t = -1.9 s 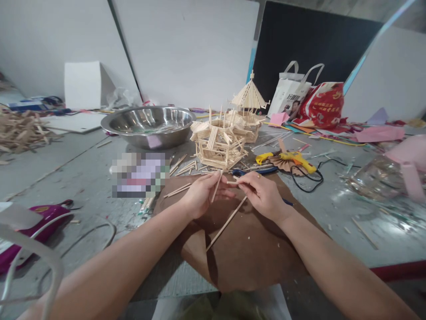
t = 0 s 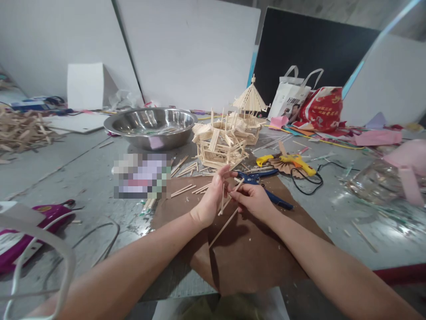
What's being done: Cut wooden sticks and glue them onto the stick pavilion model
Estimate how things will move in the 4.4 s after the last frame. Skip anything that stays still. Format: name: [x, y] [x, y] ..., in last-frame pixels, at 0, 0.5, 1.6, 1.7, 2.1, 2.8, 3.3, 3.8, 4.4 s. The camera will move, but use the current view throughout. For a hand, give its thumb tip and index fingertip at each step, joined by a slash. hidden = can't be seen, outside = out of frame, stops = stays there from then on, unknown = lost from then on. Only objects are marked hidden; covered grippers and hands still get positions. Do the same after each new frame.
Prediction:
blue cutting pliers: [256, 181] [256, 181] [256, 181] [256, 181] [256, 181] [256, 181] [256, 181] [254, 181] [254, 164]
medium wooden stick: [231, 196] [236, 189] [243, 187] [246, 186] [241, 189] [239, 188] [237, 186] [230, 178] [229, 175]
left hand: [218, 175]/[231, 165] [232, 189]/[228, 169] [238, 189]/[243, 183] [241, 198]/[241, 194] [238, 203]/[235, 208] [239, 200]/[234, 209] [237, 198]/[234, 207] [229, 191]/[224, 200] [227, 188]/[232, 192]
right hand: [232, 194]/[232, 198] [232, 195]/[234, 198] [237, 192]/[240, 191] [241, 187]/[244, 187] [237, 195]/[236, 190] [234, 196]/[231, 196] [239, 192]/[234, 187] [267, 195]/[267, 193] [260, 181]/[257, 179]

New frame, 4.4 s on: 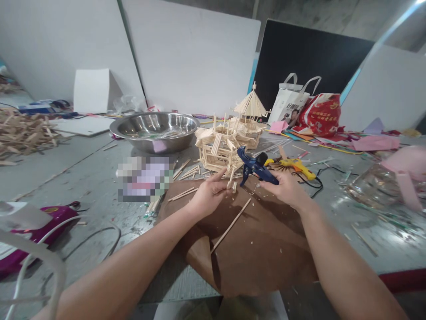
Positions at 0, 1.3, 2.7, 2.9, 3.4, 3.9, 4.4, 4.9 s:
blue cutting pliers: [256, 168] [254, 171] [239, 183] stops
medium wooden stick: [231, 178] [224, 171] [232, 173] stops
left hand: [229, 191]/[233, 195] [223, 184]/[222, 193] [218, 185]/[216, 188] [217, 185]/[216, 188] [220, 187]/[217, 188] [221, 185]/[217, 188] [221, 186]/[217, 187] [219, 186]/[220, 182]
right hand: [261, 185]/[258, 182] [253, 187]/[252, 169] [249, 198]/[243, 175] [249, 198]/[244, 175] [250, 197]/[245, 174] [249, 197]/[244, 177] [248, 197]/[243, 181] [247, 198]/[244, 177]

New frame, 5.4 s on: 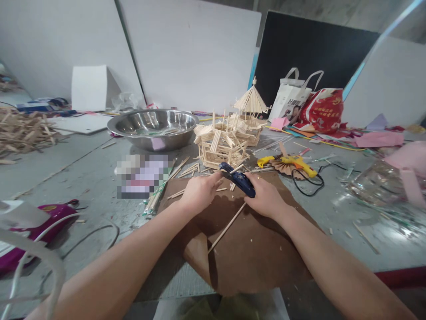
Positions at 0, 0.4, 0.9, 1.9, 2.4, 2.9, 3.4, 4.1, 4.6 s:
left hand: [218, 183]/[220, 178] [219, 184]/[223, 176] [217, 183]/[226, 175] [224, 190]/[222, 198] [225, 191]/[222, 198] [226, 191]/[222, 198] [225, 190]/[222, 197] [219, 186]/[223, 192] [219, 187]/[226, 188]

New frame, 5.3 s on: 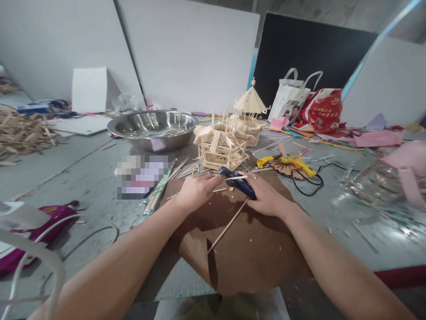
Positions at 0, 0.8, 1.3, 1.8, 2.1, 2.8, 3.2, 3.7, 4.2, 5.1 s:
blue cutting pliers: [239, 183] [244, 182] [244, 184] [247, 181] stops
medium wooden stick: [234, 179] [226, 180] [227, 182] [228, 195] [229, 196] [229, 195] [228, 196] [225, 211] [226, 211] [215, 180]
left hand: [214, 184]/[224, 178] [226, 191]/[231, 192] [227, 192]/[231, 194] [233, 200]/[233, 205] [234, 202]/[233, 207] [232, 201]/[230, 206] [237, 196]/[237, 201] [229, 218]/[232, 223] [231, 216]/[235, 219] [220, 182]/[218, 186]
right hand: [250, 200]/[237, 175] [247, 194]/[249, 172] [246, 193]/[250, 172] [241, 188]/[236, 183] [241, 189]/[240, 188] [242, 188]/[243, 187] [242, 186]/[243, 188] [240, 209]/[240, 214] [243, 191]/[242, 199] [238, 196]/[240, 197]

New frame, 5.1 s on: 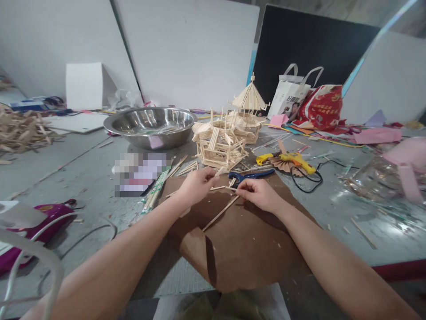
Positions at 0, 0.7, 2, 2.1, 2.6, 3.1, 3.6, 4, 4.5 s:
long wooden stick: [221, 213] [221, 213] [218, 215] [215, 211] [224, 198] [239, 187] [247, 181] stops
short wooden stick: hidden hidden hidden hidden hidden [234, 186] [232, 203] stops
left hand: [219, 179]/[217, 184] [210, 177]/[208, 179] [212, 181]/[208, 187] [218, 187]/[213, 195] [230, 197]/[224, 205] [236, 195]/[238, 194] [237, 205]/[236, 209] stops
right hand: [237, 193]/[239, 195] [237, 193]/[234, 188] [236, 204]/[236, 205] [236, 201]/[235, 202] [249, 182]/[246, 174] [239, 189]/[234, 187] [246, 186]/[241, 184] stops

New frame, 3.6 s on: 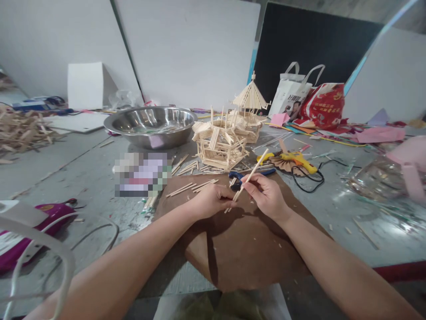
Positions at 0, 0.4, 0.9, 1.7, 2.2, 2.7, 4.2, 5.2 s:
blue cutting pliers: [245, 178] [245, 178] [245, 178] [250, 183] [249, 183] [246, 175] [236, 179] [237, 180]
long wooden stick: [247, 180] [247, 178] [245, 178] [230, 164] [230, 164] [233, 157] [244, 161] [243, 159]
short wooden stick: [232, 203] [234, 202] [233, 202] [226, 189] [226, 188] [220, 178] hidden hidden
left hand: [237, 205]/[236, 209] [239, 205]/[236, 209] [237, 205]/[234, 212] [230, 192]/[231, 195] [230, 192]/[228, 197] [219, 181]/[217, 188] [220, 182]/[218, 186] [220, 185]/[220, 187]
right hand: [246, 186]/[242, 184] [245, 187]/[241, 185] [245, 186]/[241, 184] [256, 199]/[256, 169] [261, 197]/[261, 184] [255, 188]/[252, 173] [246, 193]/[246, 180] [244, 193]/[247, 184]

